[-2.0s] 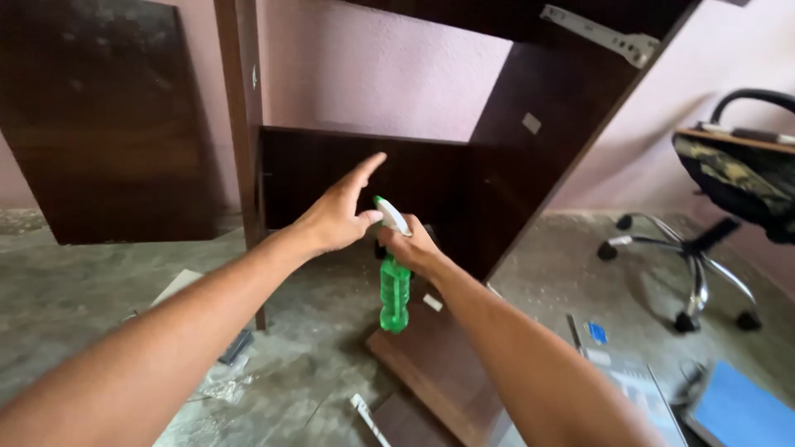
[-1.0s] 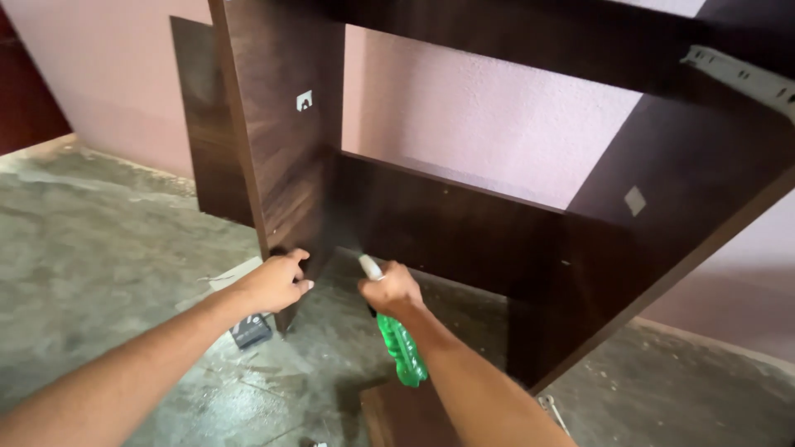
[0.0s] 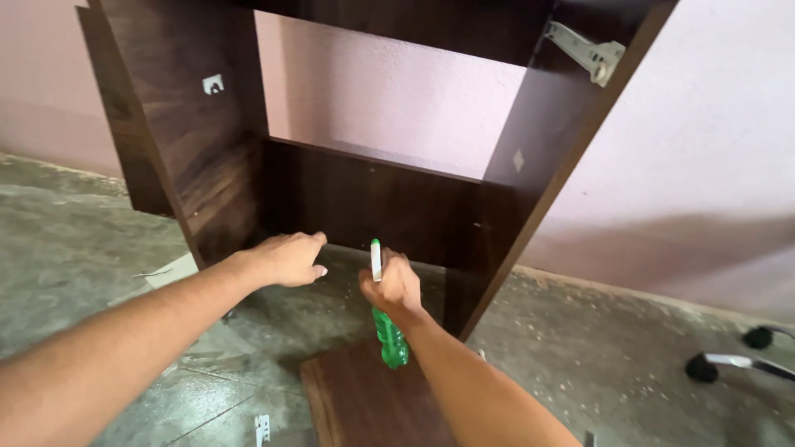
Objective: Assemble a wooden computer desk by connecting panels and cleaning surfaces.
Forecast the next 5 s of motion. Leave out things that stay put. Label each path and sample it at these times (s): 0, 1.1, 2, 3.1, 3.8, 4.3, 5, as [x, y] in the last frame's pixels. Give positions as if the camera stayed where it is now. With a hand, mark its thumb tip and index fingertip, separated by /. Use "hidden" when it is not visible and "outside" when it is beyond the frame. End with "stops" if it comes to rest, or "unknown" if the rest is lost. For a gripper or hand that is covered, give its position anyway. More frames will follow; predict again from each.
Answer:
green spray bottle: [389, 329] [383, 337] [334, 337] [326, 323] [328, 309] [338, 325] [314, 343]
dark blue cleaning cloth: hidden hidden [309, 309] hidden hidden hidden [290, 313]
left hand: [323, 272]/[315, 248] [319, 262]/[322, 238] [244, 288]/[245, 281] [259, 283]/[256, 278] [282, 281]/[279, 275] [284, 284]/[280, 277] [209, 312]/[212, 306]
right hand: [368, 270]/[379, 263] [389, 268]/[402, 275] [304, 285]/[314, 294] [328, 260]/[352, 260] [367, 251]/[381, 271] [373, 272]/[380, 283] [262, 299]/[288, 294]

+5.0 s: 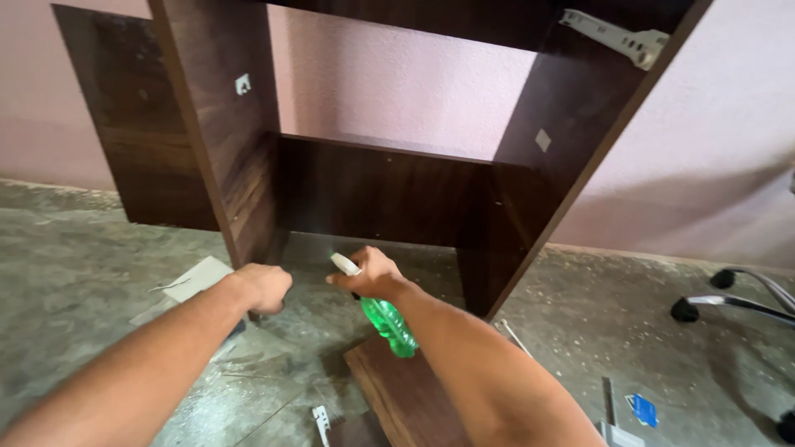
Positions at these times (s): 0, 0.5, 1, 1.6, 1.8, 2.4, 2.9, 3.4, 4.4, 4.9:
green spray bottle: [384, 318] [360, 312] [306, 296] [278, 313] [257, 314] [159, 345] [162, 356] [162, 328] stops
dark blue cleaning cloth: [356, 294] hidden hidden hidden hidden [275, 282] [273, 284] [264, 282] [346, 210] [349, 204]
left hand: [274, 303]/[273, 298] [243, 309]/[243, 304] [291, 240]/[295, 270] [265, 241]/[270, 265] [237, 244]/[244, 272] [156, 281]/[156, 303] [165, 290]/[152, 308] [156, 306]/[136, 287] [295, 238]/[288, 233] [281, 212]/[268, 234]
right hand: [331, 284]/[349, 277] [305, 280]/[325, 271] [280, 261]/[291, 245] [252, 292]/[269, 253] [252, 306]/[266, 257] [270, 288]/[266, 269] [272, 287]/[267, 273] [269, 289]/[263, 274] [348, 199]/[348, 184] [347, 192]/[347, 183]

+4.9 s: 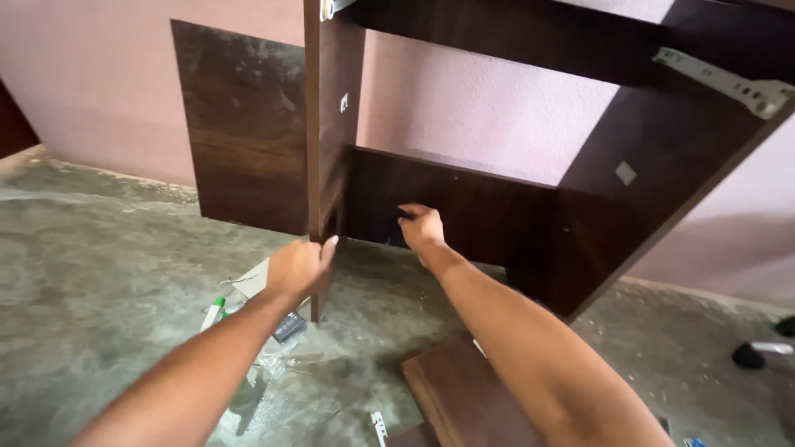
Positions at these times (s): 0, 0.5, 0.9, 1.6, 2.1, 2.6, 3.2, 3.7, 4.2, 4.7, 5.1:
dark blue cleaning cloth: [399, 230] [380, 197] [357, 162] [351, 180] [350, 189] [350, 183] [350, 200] [357, 127] [362, 141] [347, 207] [341, 204]
left hand: [335, 240]/[319, 261] [328, 215]/[310, 225] [322, 218]/[309, 220] [325, 219]/[314, 217] [326, 221]/[317, 216] [325, 221]/[320, 216] [320, 213]/[313, 219] [328, 208]/[309, 216] [324, 208]/[309, 214] [328, 216]/[315, 219] [325, 217]/[310, 219]
right hand: [399, 218]/[398, 207] [388, 186]/[385, 179] [369, 162]/[354, 151] [362, 179]/[346, 170] [356, 187]/[360, 172] [344, 219]/[350, 179] [338, 228]/[349, 199] [356, 127]/[352, 120] [368, 153]/[357, 143] [346, 222]/[350, 202] [329, 252]/[338, 208]

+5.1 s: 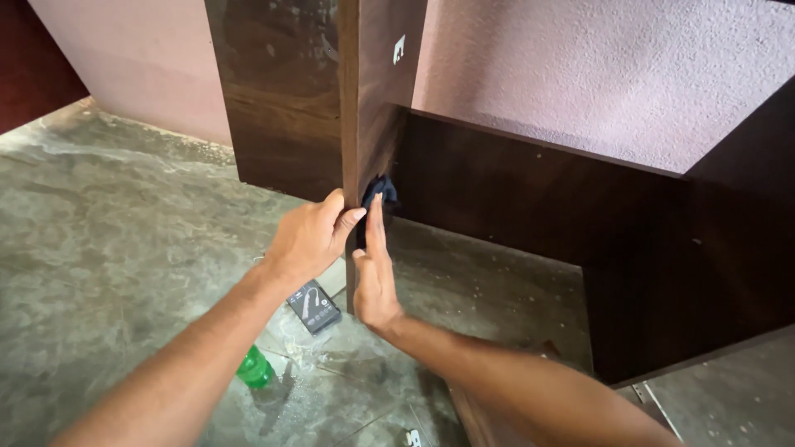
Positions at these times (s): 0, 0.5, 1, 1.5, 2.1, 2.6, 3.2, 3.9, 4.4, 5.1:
dark blue cleaning cloth: [379, 194] [376, 241] [376, 272] [396, 169] [399, 178] [394, 203] [380, 247] [378, 279] [411, 235] [527, 231]
left hand: [358, 210]/[341, 209] [361, 213]/[332, 216] [373, 227]/[338, 231] [373, 221]/[364, 228] [373, 226]/[363, 237] [372, 225]/[361, 235] [373, 228]/[365, 230] [382, 239]/[364, 234] [398, 240]/[368, 272] [517, 251]/[521, 209]
right hand: [360, 255]/[375, 199] [334, 292]/[374, 245] [349, 303]/[377, 271] [384, 196]/[395, 171] [395, 191]/[402, 178] [398, 197]/[394, 211] [388, 229]/[369, 233] [372, 274]/[354, 272] [390, 276]/[411, 227] [527, 237]/[516, 206]

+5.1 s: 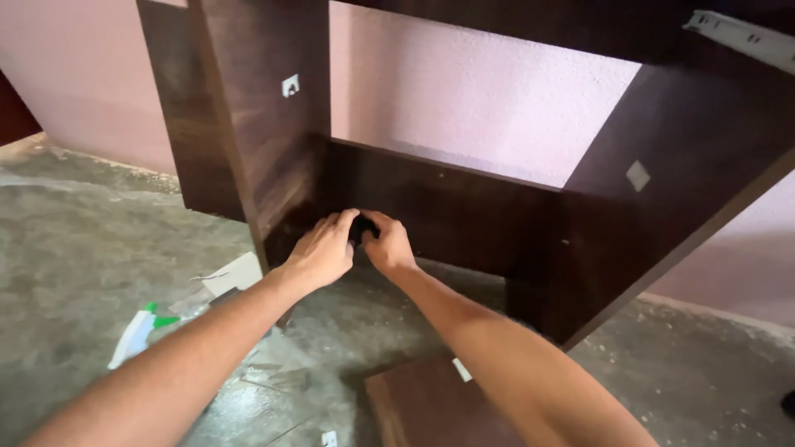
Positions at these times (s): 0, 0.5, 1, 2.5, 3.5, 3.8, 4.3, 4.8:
dark blue cleaning cloth: [361, 228] [385, 202] [358, 118] [532, 179] [565, 189] [526, 213] [556, 252] [648, 256]
left hand: [346, 243]/[350, 211] [380, 210]/[385, 184] [367, 146]/[376, 112] [545, 201]/[559, 178] [543, 210]/[562, 203] [507, 231]/[525, 218] [558, 266]/[565, 235] [657, 293]/[643, 253]
right hand: [366, 234]/[360, 211] [392, 217]/[392, 191] [430, 184]/[429, 166] [565, 225]/[564, 217] [570, 251]/[568, 244] [567, 274]/[562, 267] [604, 352]/[598, 343] [637, 324]/[635, 321]

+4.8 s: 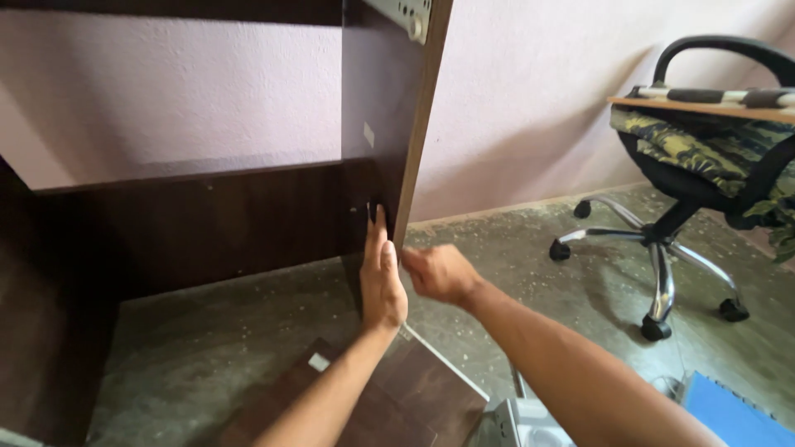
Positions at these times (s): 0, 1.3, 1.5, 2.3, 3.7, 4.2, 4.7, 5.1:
dark blue cleaning cloth: [375, 211] [362, 324] [369, 327] [369, 285] [370, 259] [375, 225] [359, 212] [302, 249]
left hand: [387, 243]/[377, 207] [362, 320]/[373, 308] [362, 317]/[377, 310] [360, 288]/[369, 271] [370, 272]/[360, 243] [392, 239]/[375, 206] [360, 217]/[363, 215] [298, 254]/[299, 235]
right hand: [407, 266]/[405, 265] [420, 291]/[415, 290] [417, 301]/[414, 299] [435, 271]/[434, 266] [398, 238]/[391, 227] [400, 232]/[385, 220] stops

